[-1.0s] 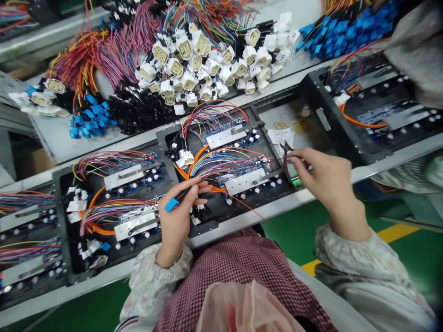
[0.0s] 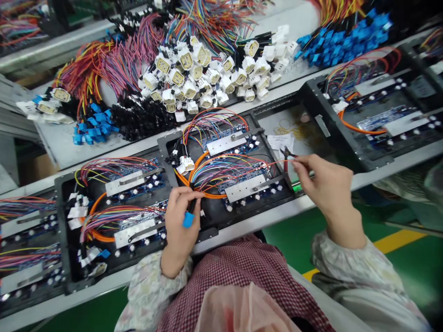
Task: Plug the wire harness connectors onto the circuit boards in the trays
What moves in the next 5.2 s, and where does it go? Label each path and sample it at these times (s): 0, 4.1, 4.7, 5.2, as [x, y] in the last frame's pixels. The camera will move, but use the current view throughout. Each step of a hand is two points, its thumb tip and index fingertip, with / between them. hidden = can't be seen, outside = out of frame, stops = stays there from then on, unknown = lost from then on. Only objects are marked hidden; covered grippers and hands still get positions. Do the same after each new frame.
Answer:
wire harness with blue connector: [194, 201] hidden hidden [113, 249]
black tray with two circuit boards: [225, 170] [206, 188] [153, 198] [130, 216]
black tray with two circuit boards: [379, 106] hidden [257, 163] [241, 174]
black tray with two circuit boards: [114, 214] [114, 214] [39, 249] [27, 253]
left hand: [198, 199]/[204, 196] [204, 235]/[212, 222] [128, 256]/[125, 250] [176, 234]/[179, 227]

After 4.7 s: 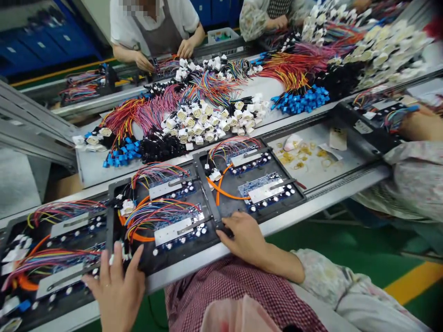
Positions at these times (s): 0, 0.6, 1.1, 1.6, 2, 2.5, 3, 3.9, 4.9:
black tray with two circuit boards: [163, 212] [148, 223] [150, 217] stops
black tray with two circuit boards: [249, 180] [236, 187] [238, 187] [238, 186] [236, 183] stops
black tray with two circuit boards: [59, 256] [44, 261] stops
wire harness with white connector: hidden hidden [235, 105] [238, 79] [269, 177] [227, 207] [210, 200] [214, 202] [214, 202]
left hand: [136, 266]/[141, 250] [183, 241]/[190, 224] [233, 223]/[244, 210] [232, 219]/[242, 211] [255, 207]/[263, 205] [227, 203]/[233, 199] [212, 201]/[217, 197] [215, 201]/[220, 192] [215, 199]/[218, 189]
right hand: [219, 231]/[223, 230] [231, 108]/[231, 108] [230, 102]/[238, 103] [242, 79]/[237, 92] [270, 193]/[255, 188] [243, 212]/[243, 219] [250, 187]/[259, 192] [245, 185]/[246, 187] [244, 186]/[244, 188]

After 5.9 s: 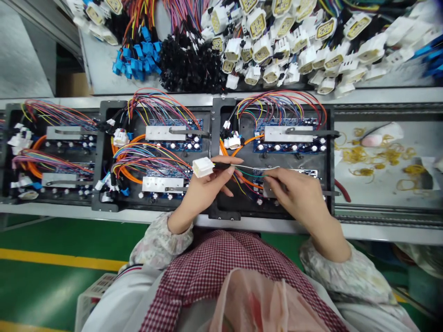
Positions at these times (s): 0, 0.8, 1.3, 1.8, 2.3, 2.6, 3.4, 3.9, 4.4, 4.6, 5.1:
right hand: [265, 180]/[262, 179] [262, 177]/[259, 177] [266, 182]/[264, 181] [260, 180]/[258, 180] [267, 191]/[268, 190] [264, 173]/[261, 172] [265, 173]/[262, 171] [268, 187]/[269, 190] [266, 176]/[263, 174] [267, 174]/[264, 174] [263, 178]/[263, 173]

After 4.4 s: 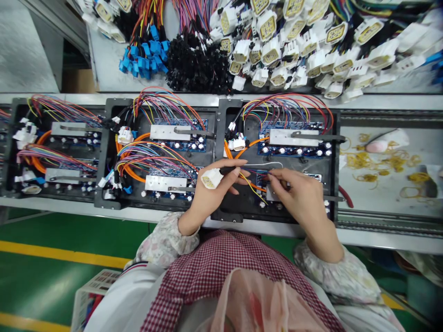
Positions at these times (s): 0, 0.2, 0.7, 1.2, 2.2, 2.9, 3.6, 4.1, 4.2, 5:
wire harness with white connector: [237, 171] [237, 170] [236, 170] [240, 172] [236, 176] [235, 188] [235, 188] [235, 188] [235, 188] hidden
multicolored wire harness with white connectors: hidden hidden hidden hidden outside [268, 43] [271, 191] [244, 165] [246, 166] [241, 170]
left hand: [243, 169]/[246, 163] [243, 168]/[246, 163] [243, 169]/[243, 165] [230, 180]/[238, 172] [225, 181]/[228, 179] [158, 148]/[211, 137] [305, 197]/[302, 206] [267, 168]/[267, 163] [270, 171]/[272, 165] [266, 173]/[269, 168]
right hand: [270, 178]/[267, 176] [271, 176]/[268, 176] [268, 181]/[267, 175] [269, 180]/[265, 179] outside outside/[311, 20] [296, 210]/[285, 213] [329, 182]/[328, 192] [335, 178]/[332, 177] [322, 174]/[319, 173]

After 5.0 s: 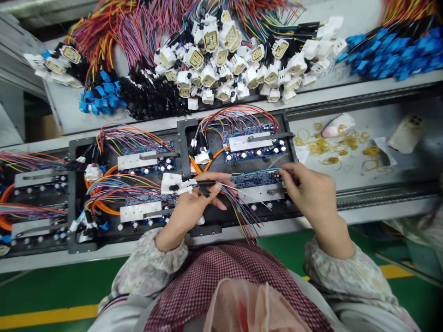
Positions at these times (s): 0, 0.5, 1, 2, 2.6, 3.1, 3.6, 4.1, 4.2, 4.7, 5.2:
left hand: [224, 185]/[229, 179] [222, 180]/[226, 175] [223, 180]/[227, 178] [217, 181]/[220, 181] [216, 183]/[219, 180] [216, 183]/[219, 181] [216, 182]/[220, 180] [214, 180]/[218, 178] [214, 179]/[217, 178] [220, 184]/[224, 181] [218, 180]/[220, 176]
right hand: [281, 172]/[280, 171] [272, 182]/[276, 170] [264, 176]/[262, 175] [243, 185]/[241, 185] [239, 183]/[236, 183] [237, 183]/[234, 183] [237, 184]/[234, 184] [248, 200]/[254, 202] [260, 191]/[261, 195] [257, 178]/[254, 177] [275, 183]/[284, 194]

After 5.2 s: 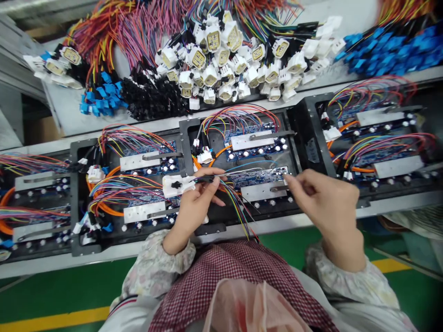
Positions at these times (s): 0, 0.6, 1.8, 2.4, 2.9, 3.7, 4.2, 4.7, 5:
multicolored wire harness with white connectors: [209, 180] [213, 185] [216, 186] [215, 182] [216, 184] [216, 183] [216, 183] [215, 179] [214, 179]
left hand: [223, 179]/[224, 174] [226, 181]/[230, 179] [224, 183]/[230, 185] [228, 180]/[230, 177] [227, 181]/[231, 182] [231, 183]/[232, 183] [230, 183]/[233, 183] [229, 178]/[232, 175] [229, 178]/[233, 176]
right hand: [279, 180]/[288, 191] [281, 171]/[277, 171] [247, 192]/[247, 186] [265, 175]/[262, 174] [265, 175]/[260, 174] [263, 176]/[260, 176] [261, 181]/[263, 177] [277, 174]/[274, 173] [272, 173]/[269, 172]

